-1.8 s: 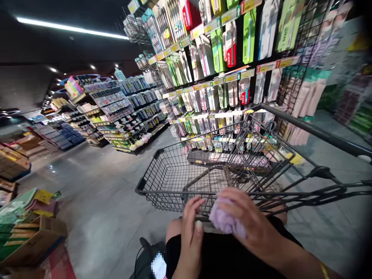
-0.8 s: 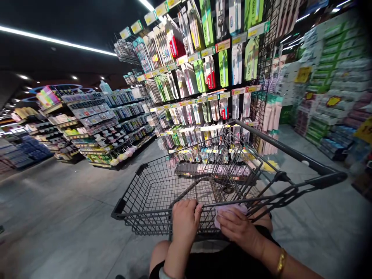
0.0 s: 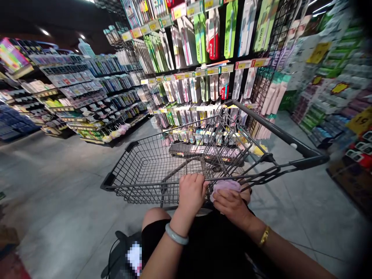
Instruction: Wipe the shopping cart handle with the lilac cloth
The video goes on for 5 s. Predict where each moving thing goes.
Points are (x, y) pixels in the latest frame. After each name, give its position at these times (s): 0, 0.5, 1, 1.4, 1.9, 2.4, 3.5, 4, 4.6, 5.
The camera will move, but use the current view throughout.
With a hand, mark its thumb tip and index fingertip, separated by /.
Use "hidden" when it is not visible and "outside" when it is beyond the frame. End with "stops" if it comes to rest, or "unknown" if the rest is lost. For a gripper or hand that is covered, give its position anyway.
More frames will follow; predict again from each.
lilac cloth: (226, 189) (232, 192) (228, 191) (226, 191) (222, 194) (218, 200) (235, 177) (225, 180) (219, 184) (213, 176)
left hand: (207, 181)/(203, 184) (207, 181)/(203, 185) (207, 183)/(202, 186) (207, 184)/(202, 186) (208, 187)/(201, 188) (207, 186)/(202, 187) (206, 183)/(203, 185) (213, 181)/(211, 175) (213, 177)/(213, 169) (219, 183)/(207, 159)
right hand: (221, 200)/(215, 203) (228, 202)/(223, 204) (221, 202)/(216, 204) (220, 204)/(213, 205) (218, 203)/(210, 207) (214, 209)/(209, 212) (232, 188)/(229, 188) (230, 186)/(224, 183) (223, 187)/(216, 182) (218, 182)/(211, 171)

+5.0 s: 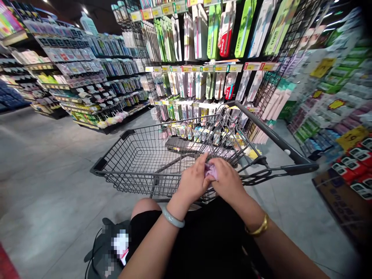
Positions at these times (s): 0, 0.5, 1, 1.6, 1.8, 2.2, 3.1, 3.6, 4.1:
lilac cloth: (210, 170) (215, 185) (208, 178) (198, 170) (207, 168) (206, 176) (180, 173) (170, 180) (162, 181)
dark wire shopping cart: (180, 158) (183, 160) (186, 159) (189, 157) (188, 155) (188, 156) (184, 158) (181, 160) (179, 163)
left hand: (216, 178)/(206, 153) (224, 182)/(216, 152) (205, 179)/(208, 164) (195, 171)/(196, 158) (198, 174)/(201, 160) (216, 188)/(212, 176) (193, 176)/(188, 170) (177, 185)/(177, 173) (172, 184)/(171, 175)
right hand: (214, 178)/(209, 166) (215, 188)/(211, 172) (213, 156)/(215, 163) (211, 160)/(215, 165) (212, 161)/(215, 166) (213, 161)/(215, 166) (201, 163)/(204, 167) (185, 171)/(190, 175) (177, 187)/(185, 183)

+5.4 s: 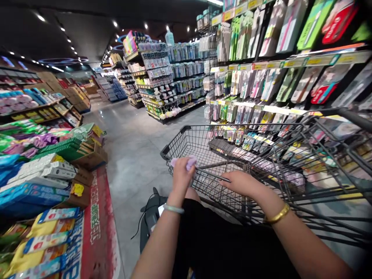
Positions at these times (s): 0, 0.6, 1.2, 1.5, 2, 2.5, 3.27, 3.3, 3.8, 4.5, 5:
lilac cloth: (185, 163) (174, 156) (171, 162) (185, 174) (182, 168) (189, 174) (232, 188) (235, 188) (243, 190) (266, 199) (261, 187)
dark wire shopping cart: (238, 170) (233, 168) (235, 170) (235, 169) (235, 166) (237, 167) (240, 164) (241, 164) (247, 166) (254, 164) (246, 163)
left hand: (195, 166)/(195, 160) (184, 160)/(183, 155) (177, 164)/(174, 160) (186, 172)/(183, 171) (185, 168)/(177, 166) (194, 177)/(186, 171) (231, 197)/(229, 183) (232, 197)/(232, 184) (236, 200)/(244, 190) (252, 163)/(250, 158) (254, 162)/(243, 165)
right hand: (219, 183)/(222, 184) (220, 182)/(222, 180) (220, 182)/(222, 180) (220, 181)/(223, 180) (221, 180)/(223, 179) (222, 180)/(224, 178) (256, 190)/(254, 185) (257, 191)/(254, 185) (261, 193)/(253, 179) (283, 194)/(265, 174) (274, 191)/(257, 173)

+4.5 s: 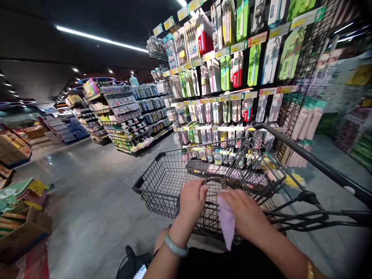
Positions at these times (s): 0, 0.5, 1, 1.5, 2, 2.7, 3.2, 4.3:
lilac cloth: (227, 219) (221, 207) (221, 202) (244, 206) (248, 204) (285, 221) (354, 221) outside
dark wire shopping cart: (210, 186) (208, 186) (207, 187) (210, 185) (208, 184) (213, 187) (214, 184) (216, 177)
left hand: (207, 187)/(207, 182) (213, 183)/(207, 187) (209, 183)/(207, 190) (212, 184)/(209, 191) (210, 185)/(207, 192) (239, 192)/(236, 191) (281, 208)/(261, 211) (235, 202)/(230, 211)
right hand: (237, 208)/(221, 193) (231, 207)/(216, 194) (218, 205)/(215, 202) (240, 211)/(234, 204) (241, 216)/(232, 212) (284, 236)/(272, 231) (330, 238)/(318, 232) outside

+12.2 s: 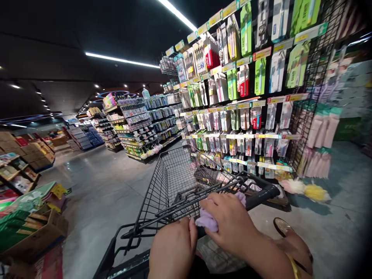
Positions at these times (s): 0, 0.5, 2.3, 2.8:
lilac cloth: (212, 216) (233, 224) hidden hidden
left hand: (190, 220)/(188, 233) (173, 238)/(170, 253) unknown
right hand: (206, 224)/(201, 206) (227, 228)/(220, 208) unknown

